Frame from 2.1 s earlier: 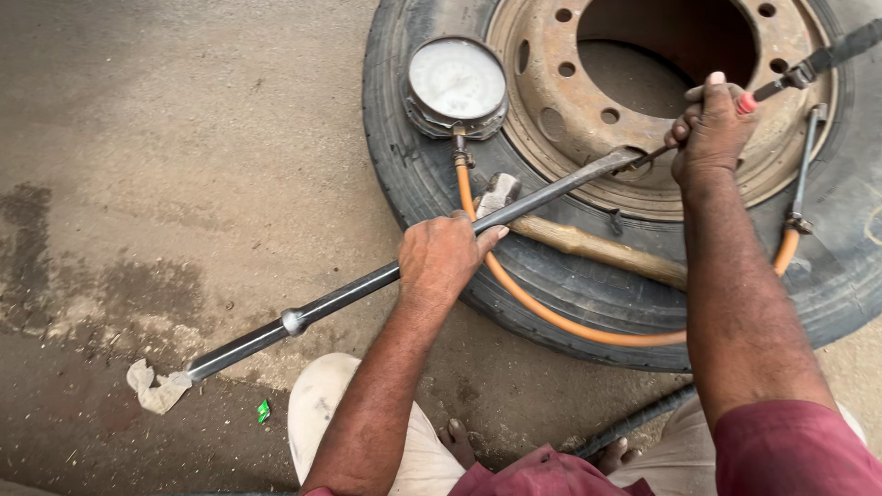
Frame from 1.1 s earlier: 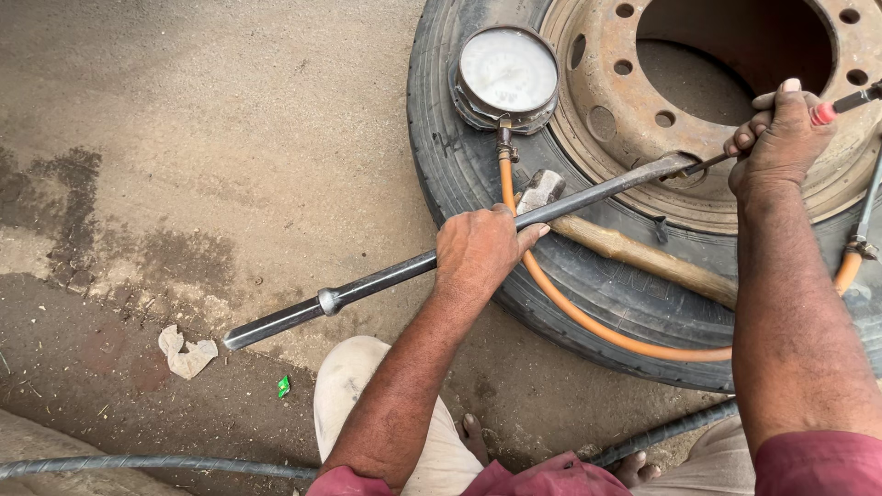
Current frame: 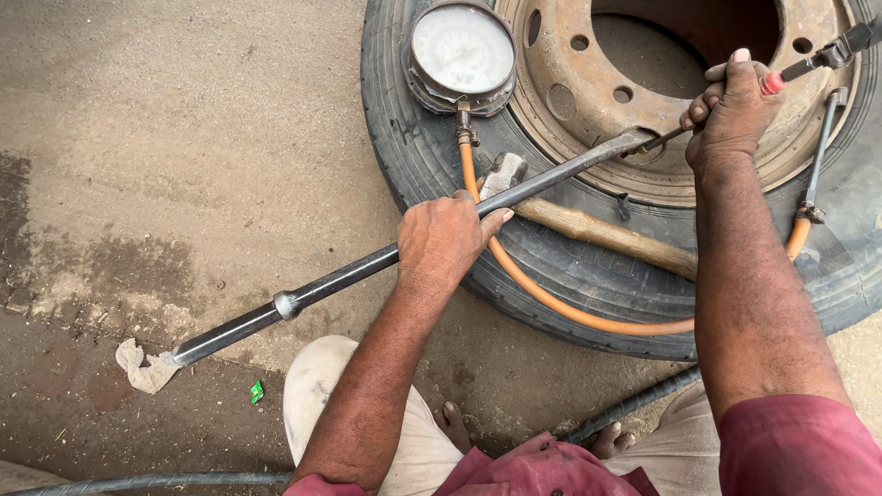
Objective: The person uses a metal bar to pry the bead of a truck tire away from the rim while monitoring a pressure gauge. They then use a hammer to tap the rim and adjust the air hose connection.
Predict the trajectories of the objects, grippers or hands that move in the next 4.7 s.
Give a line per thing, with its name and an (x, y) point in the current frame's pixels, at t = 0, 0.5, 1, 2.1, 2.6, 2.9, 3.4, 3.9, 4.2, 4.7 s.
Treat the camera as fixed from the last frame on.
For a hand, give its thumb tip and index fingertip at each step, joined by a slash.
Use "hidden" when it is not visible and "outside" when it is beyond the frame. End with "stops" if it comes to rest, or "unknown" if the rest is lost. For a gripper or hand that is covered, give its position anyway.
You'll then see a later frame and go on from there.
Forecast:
left hand: (508, 219)/(462, 220) (508, 220)/(461, 222) (508, 221)/(461, 222) (507, 220)/(461, 222) (507, 220)/(462, 220) (507, 220)/(461, 221) (506, 221)/(459, 222) (502, 225)/(458, 224) (500, 228)/(456, 225) (468, 250)/(428, 251)

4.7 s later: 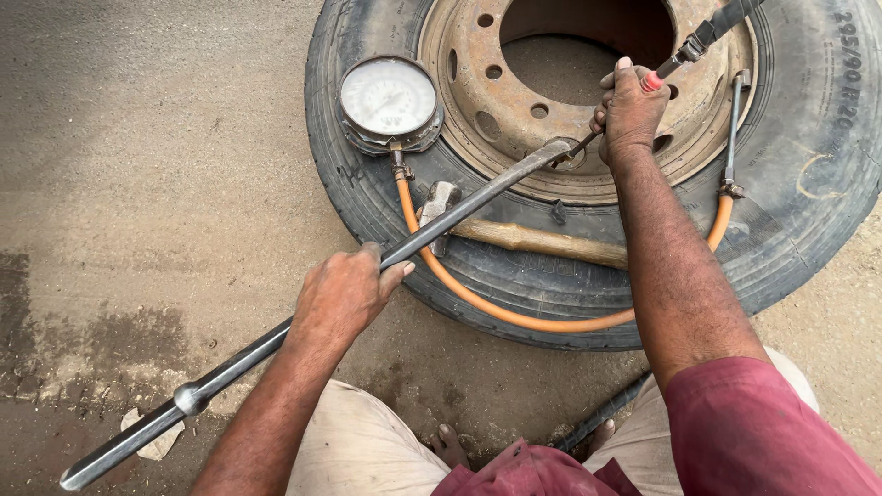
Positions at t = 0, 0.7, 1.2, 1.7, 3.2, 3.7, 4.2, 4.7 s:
long metal pry bar: (338, 296) (234, 290) (294, 308) (314, 307) stops
round pressure gauge with orange hose: (389, 99) (389, 99) (389, 99) (385, 100) (377, 146) (436, 173) (442, 163) (441, 155)
red-handled air inflator on black hose: (650, 81) (659, 82) (648, 90) (647, 84) (667, 172) stops
left hand: (407, 274)/(374, 281) (244, 309)/(237, 339) (292, 239)/(282, 243) (413, 170)/(391, 187) (439, 196)/(463, 204) (492, 236)/(502, 249) (497, 227)/(505, 241) (498, 218)/(505, 233)
right hand: (624, 61)/(612, 86) (631, 66)/(620, 88) (618, 69)/(608, 95) (617, 64)/(607, 90) (868, 86)/(805, 121) (689, 32)/(649, 86) (642, 34)/(616, 82) (619, 28)/(603, 70)

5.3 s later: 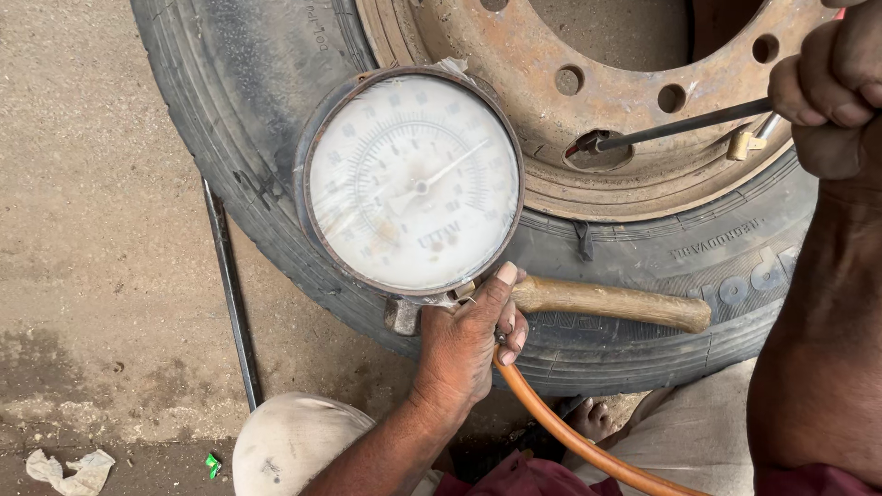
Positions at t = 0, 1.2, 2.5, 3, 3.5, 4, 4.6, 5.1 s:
round pressure gauge with orange hose: (415, 183) (388, 208) (411, 219) (498, 417) (337, 356) (260, 294) (237, 261) (237, 261)
red-handled air inflator on black hose: (751, 138) (751, 138) (751, 138) (751, 138) (751, 138) (751, 138) outside outside
left hand: (509, 270)/(519, 281) (591, 253)/(555, 232) (749, 113)/(726, 125) (664, 296)/(616, 255) (471, 342)/(410, 329) (420, 296)/(372, 287) (444, 280)/(381, 268) (436, 268)/(372, 267)
right hand: (874, 64)/(856, 97) outside/(731, 56) (674, 81)/(634, 97) outside outside outside outside outside

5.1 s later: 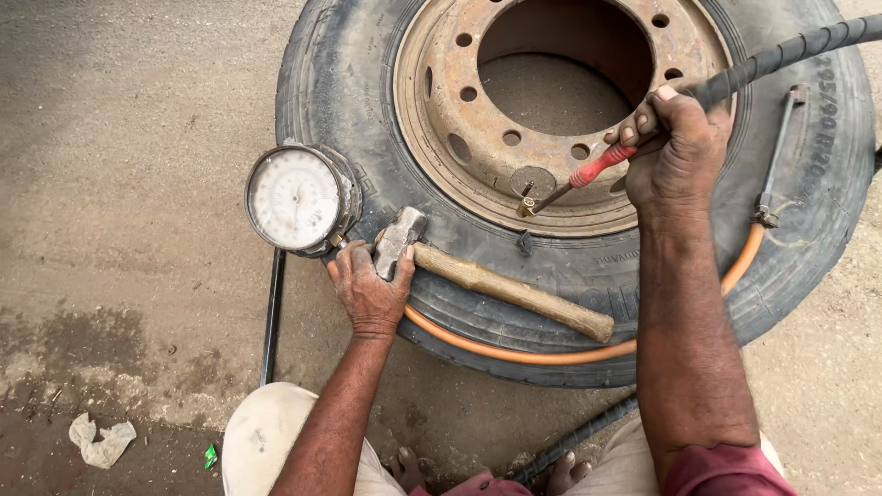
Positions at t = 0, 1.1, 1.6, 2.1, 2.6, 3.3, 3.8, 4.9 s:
long metal pry bar: (273, 320) (273, 320) (273, 320) (276, 352) (279, 346) (141, 265) (388, 316) (374, 288)
red-handled air inflator on black hose: (606, 160) (586, 130) (535, 145) (521, 184) (534, 180) (576, 131) (578, 132) (559, 147)
left hand: (410, 249)/(371, 248) (411, 249)/(367, 243) (278, 305)/(272, 332) (284, 365)/(257, 364) (281, 387)/(265, 388) (160, 381)/(157, 407) (342, 396)/(319, 418) (355, 307)/(330, 343)
right hand: (685, 78)/(678, 84) (616, 75)/(611, 121) (591, 103)/(601, 136) (593, 123)/(602, 153) (601, 119)/(610, 150) (608, 88)/(611, 126) (600, 83)/(604, 123) (588, 83)/(598, 124)

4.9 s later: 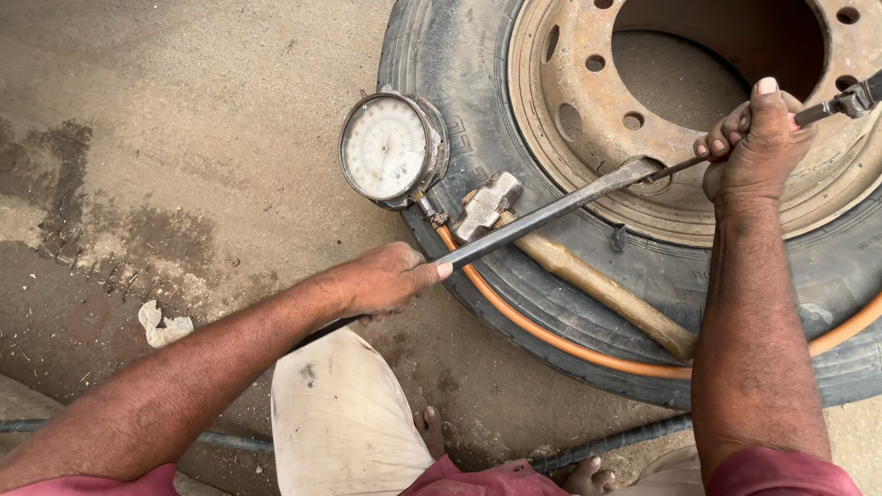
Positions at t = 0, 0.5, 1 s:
long metal pry bar: (462, 256) (428, 275) (387, 290)
red-handled air inflator on black hose: (758, 134) (671, 187) hidden
left hand: (448, 269)/(411, 300) (465, 258)/(432, 262) (456, 263)/(420, 262)
right hand: (762, 80)/(757, 128) (680, 55)/(681, 100) unknown

